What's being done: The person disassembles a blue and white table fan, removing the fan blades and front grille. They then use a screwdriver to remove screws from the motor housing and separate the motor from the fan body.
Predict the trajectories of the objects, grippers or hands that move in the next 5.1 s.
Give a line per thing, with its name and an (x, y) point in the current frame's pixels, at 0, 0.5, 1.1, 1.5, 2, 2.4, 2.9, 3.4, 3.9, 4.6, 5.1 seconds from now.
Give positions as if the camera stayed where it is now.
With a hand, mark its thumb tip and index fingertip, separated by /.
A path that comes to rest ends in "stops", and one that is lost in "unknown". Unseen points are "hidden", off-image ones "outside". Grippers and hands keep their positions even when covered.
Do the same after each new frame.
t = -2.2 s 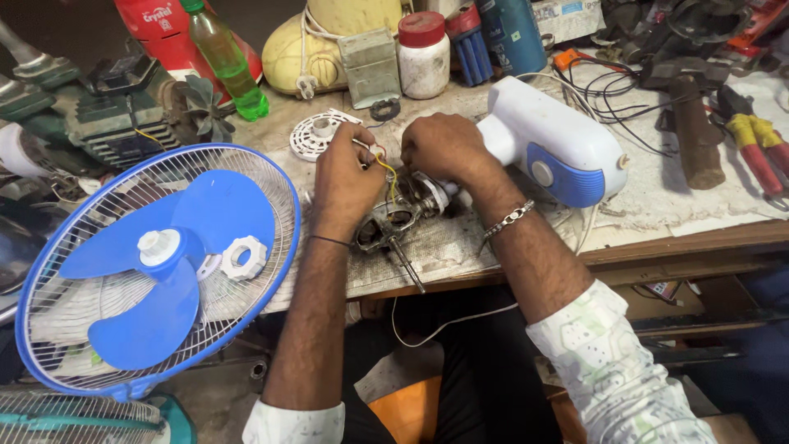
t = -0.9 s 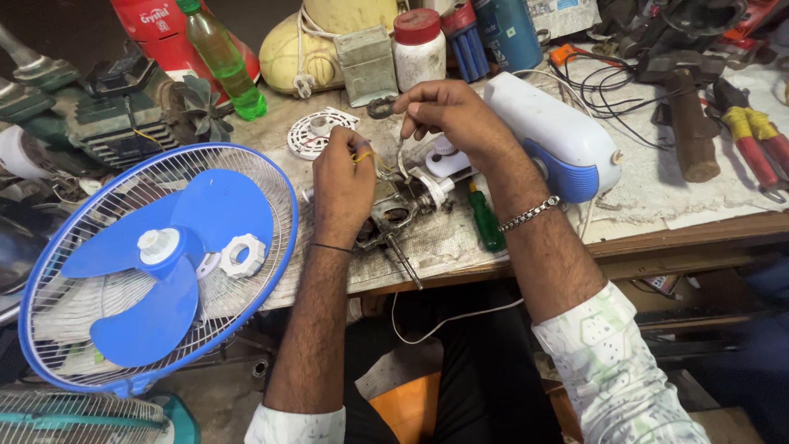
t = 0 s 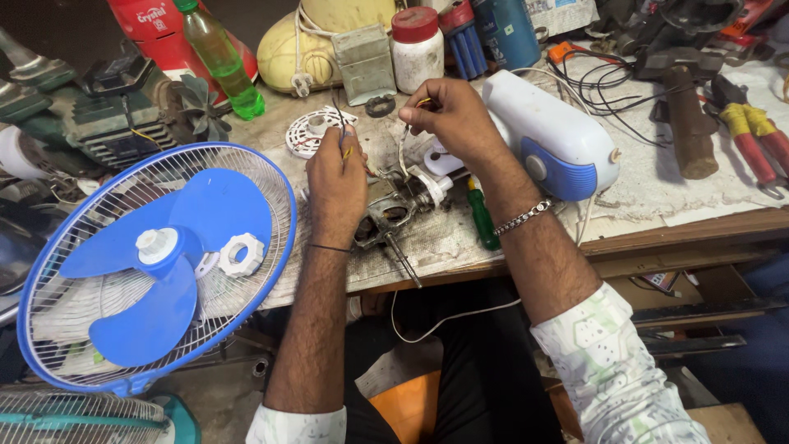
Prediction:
white and blue fan body with motor: (503, 126) (512, 123) (518, 122) (513, 123) (481, 129) (481, 132) (482, 141) (480, 141) (475, 139) (488, 199) (440, 260)
green-handled screwdriver: (475, 195) (475, 195) (475, 195) (475, 195) (475, 195) (479, 189) (641, 117) (633, 90) (704, 71) (571, 104) (513, 199)
left hand: (351, 130)/(352, 151) (350, 129)/(353, 151) (349, 129)/(354, 150) (349, 130)/(354, 150) (353, 139)/(347, 146) (361, 144)/(351, 163) (354, 150)/(352, 166) (328, 175)/(335, 167) (326, 165)/(336, 161) (365, 157)/(376, 166) (401, 132)/(391, 150)
right hand: (400, 115)/(408, 116) (412, 104)/(415, 108) (422, 127)/(423, 123) (413, 117)/(415, 110) (450, 188)/(465, 162) (480, 214)/(493, 182) (707, 130)/(723, 98) (699, 107)/(740, 70) (766, 97)/(761, 82) (625, 92)/(645, 89) (546, 204)/(570, 193)

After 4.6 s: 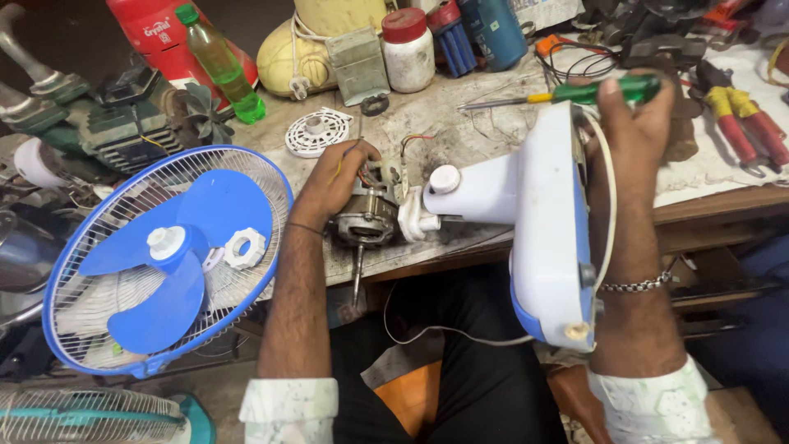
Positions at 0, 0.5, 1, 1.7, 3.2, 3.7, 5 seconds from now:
white and blue fan body with motor: (483, 191) (440, 253) (444, 265) (445, 265) (443, 274) stops
green-handled screwdriver: (560, 95) (506, 189) (481, 216) (471, 205) (495, 214) (429, 224) (443, 221)
left hand: (362, 155)/(374, 164) (397, 130)/(388, 148) (428, 189)/(401, 156) (397, 197)/(409, 153) (399, 193)/(389, 126) (399, 193)/(387, 123) (403, 183)/(389, 121)
right hand: (610, 81)/(632, 77) (537, 193)/(560, 182) (499, 229)/(517, 214) (489, 216)/(470, 198) (520, 240)/(503, 207) (418, 261)/(430, 219) (426, 259)/(434, 209)

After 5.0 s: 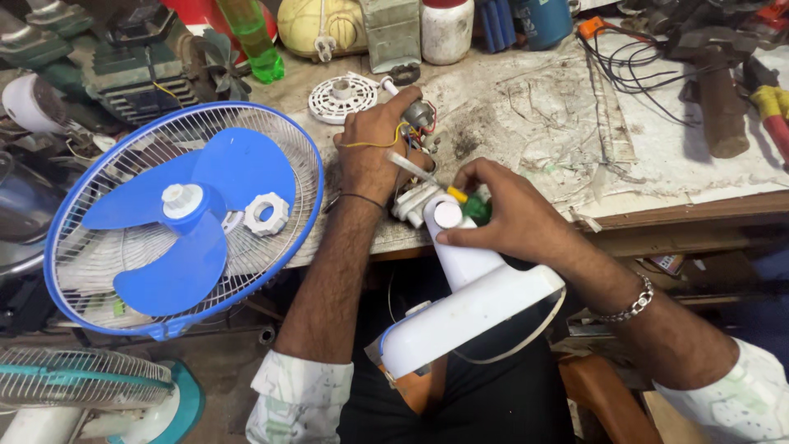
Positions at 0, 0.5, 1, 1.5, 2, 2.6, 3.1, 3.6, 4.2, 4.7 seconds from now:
white and blue fan body with motor: (466, 257) (462, 261) (462, 262) (459, 255) (457, 253) (456, 252) (454, 248) (456, 239) (471, 206) (474, 200)
green-handled screwdriver: (467, 202) (463, 198) (456, 203) (497, 210) (488, 210) (489, 211) (489, 198) (486, 199) (495, 153) (491, 157)
left hand: (425, 160)/(417, 93) (429, 149)/(415, 91) (422, 170)/(414, 97) (427, 169)/(414, 94) (424, 165)/(413, 97) (430, 156)/(412, 99) (432, 141)/(409, 95) (429, 134)/(405, 93) (420, 116)/(400, 91) (419, 114)/(397, 91)
right hand: (446, 240)/(457, 189) (440, 240)/(459, 209) (439, 241)/(452, 203) (508, 223)/(492, 195) (500, 222)/(482, 198) (502, 219)/(482, 198) (488, 211)/(484, 191) (490, 194)/(480, 192) (492, 166)/(495, 159) (497, 150)/(490, 161)

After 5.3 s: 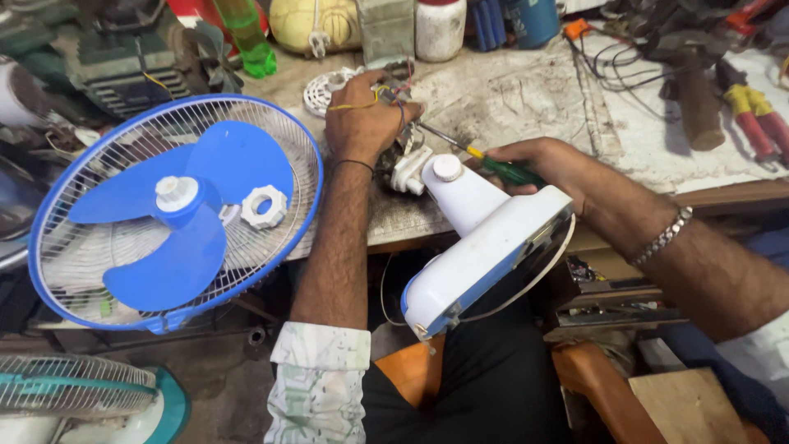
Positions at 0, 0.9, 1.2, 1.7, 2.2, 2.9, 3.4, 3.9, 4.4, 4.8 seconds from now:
right hand: (493, 152)/(473, 156) (495, 165)/(490, 165) (491, 164)/(485, 175) (500, 153)/(487, 167) (487, 166)/(479, 175) (488, 169)/(482, 178) (482, 163)/(474, 175) (482, 166)/(483, 178) (491, 168)/(491, 165) (490, 169)/(487, 163)

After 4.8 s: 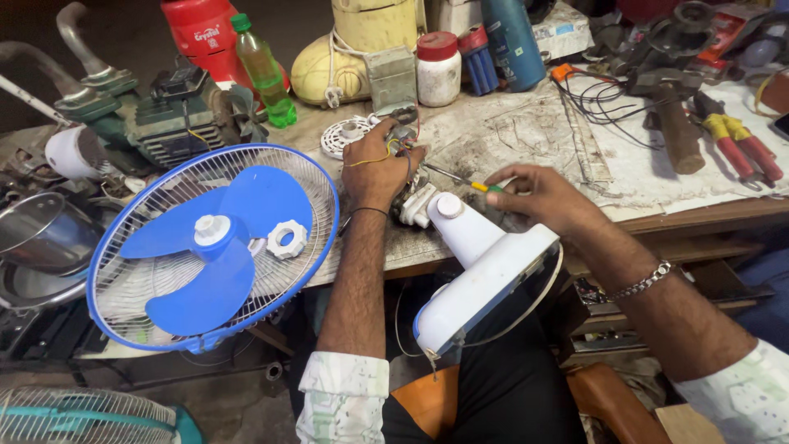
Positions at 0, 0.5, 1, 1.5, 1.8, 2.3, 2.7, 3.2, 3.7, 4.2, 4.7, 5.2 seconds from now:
green-handled screwdriver: (489, 190) (491, 192) (485, 188) (503, 155) (464, 155) (464, 155) (466, 154) (475, 151) (466, 155) (465, 156) (459, 160) (460, 162)
left hand: (424, 151)/(397, 122) (421, 152)/(396, 123) (428, 170)/(399, 126) (428, 168)/(399, 125) (429, 165)/(399, 124) (426, 161)/(399, 123) stops
right hand: (493, 199)/(491, 194) (493, 200)/(487, 195) (481, 195)/(472, 195) (476, 171)/(481, 163) (426, 171)/(423, 167) (424, 164)/(428, 169) (425, 164)/(430, 169) (438, 168)/(442, 168) (433, 171)/(437, 167) (431, 171)/(438, 167) (432, 167)/(441, 171) (433, 170)/(442, 163)

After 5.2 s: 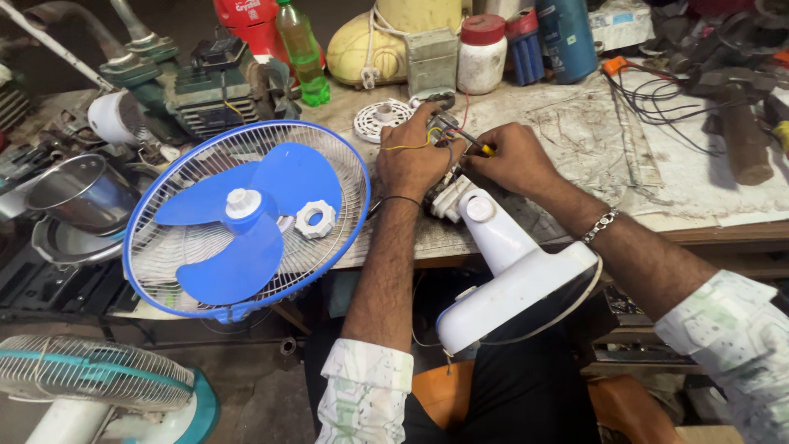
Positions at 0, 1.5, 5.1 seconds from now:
green-handled screwdriver: (493, 154) (490, 152) (538, 144)
left hand: (461, 146)/(439, 109) (463, 148)/(438, 107) (473, 158)/(448, 105)

